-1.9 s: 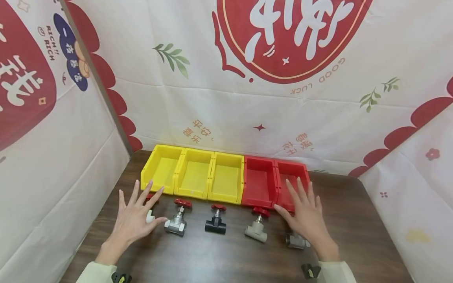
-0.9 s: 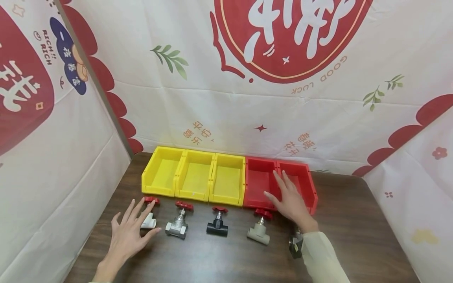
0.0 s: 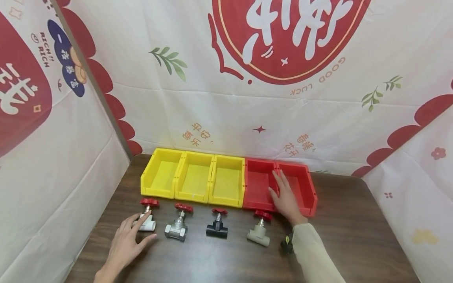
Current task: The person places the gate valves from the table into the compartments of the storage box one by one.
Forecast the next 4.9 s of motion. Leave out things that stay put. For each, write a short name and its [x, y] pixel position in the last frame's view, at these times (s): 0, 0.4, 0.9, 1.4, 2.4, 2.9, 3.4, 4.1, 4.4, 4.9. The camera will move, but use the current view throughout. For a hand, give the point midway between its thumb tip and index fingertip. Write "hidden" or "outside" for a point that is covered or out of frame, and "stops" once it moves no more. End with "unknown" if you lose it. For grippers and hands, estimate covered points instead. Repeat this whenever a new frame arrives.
white gate valve with red handwheel: [147, 220] [147, 220] [147, 220] [147, 220] [148, 219] [148, 214] [150, 210] [155, 200] [155, 194] [159, 186]
left hand: [160, 224] [162, 224] [162, 226] [162, 226] [161, 227] [161, 223] [163, 219] [168, 209] [167, 204] [171, 196]

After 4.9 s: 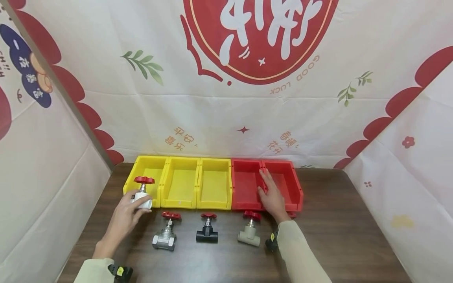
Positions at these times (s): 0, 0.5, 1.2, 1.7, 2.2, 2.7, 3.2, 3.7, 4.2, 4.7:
white gate valve with red handwheel: [142, 197] [146, 185] [148, 177] [151, 178] [152, 181] stops
left hand: [157, 205] [160, 193] [161, 184] [163, 184] [164, 186] [164, 187] [163, 187] [164, 189] [164, 188] [159, 192]

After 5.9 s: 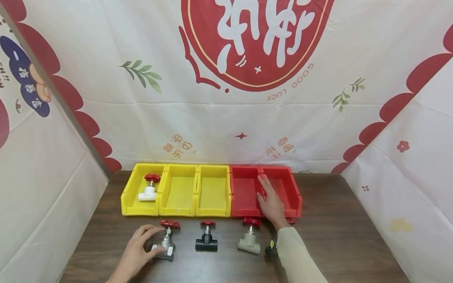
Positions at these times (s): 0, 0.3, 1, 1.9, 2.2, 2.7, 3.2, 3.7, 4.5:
silver metal gate valve with red handwheel: [165, 243] [165, 243] [166, 243] [166, 244] [166, 244] [166, 243] [166, 243] [166, 241] [169, 223]
left hand: [173, 240] [178, 245] [183, 249] [180, 249] [180, 249] [179, 250] [179, 250] [179, 247] [182, 228]

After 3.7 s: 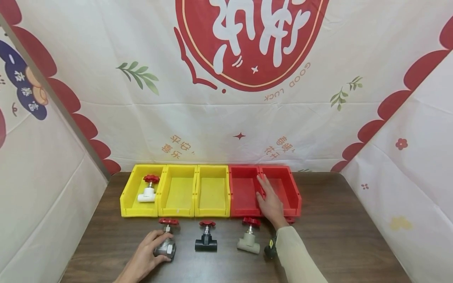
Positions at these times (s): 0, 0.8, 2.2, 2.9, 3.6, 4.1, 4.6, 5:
silver metal gate valve with red handwheel: [166, 241] [169, 224] [177, 193] [182, 191] stops
left hand: [179, 248] [181, 229] [191, 197] [196, 195] stops

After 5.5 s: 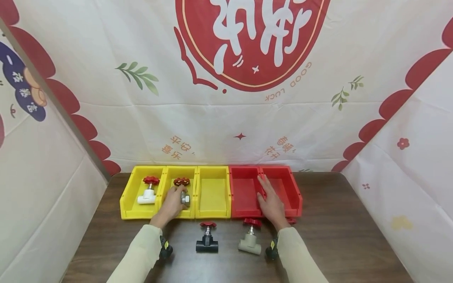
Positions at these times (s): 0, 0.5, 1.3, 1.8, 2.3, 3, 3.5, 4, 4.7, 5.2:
left hand: [194, 199] [194, 199] [194, 199] [192, 198] [194, 196] [198, 213] [206, 227] [212, 233] [219, 240] [223, 243]

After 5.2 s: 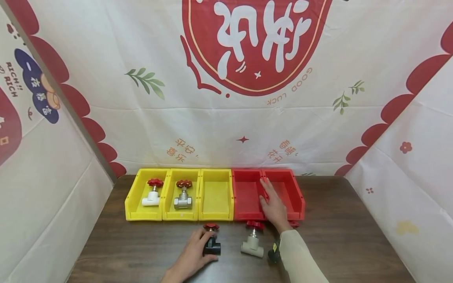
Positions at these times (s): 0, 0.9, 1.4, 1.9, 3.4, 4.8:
black gate valve with red handwheel: [211, 242] [212, 242] [212, 241] [212, 239] [214, 215] [215, 196]
left hand: [225, 245] [229, 249] [228, 249] [228, 246] [231, 221] [232, 200]

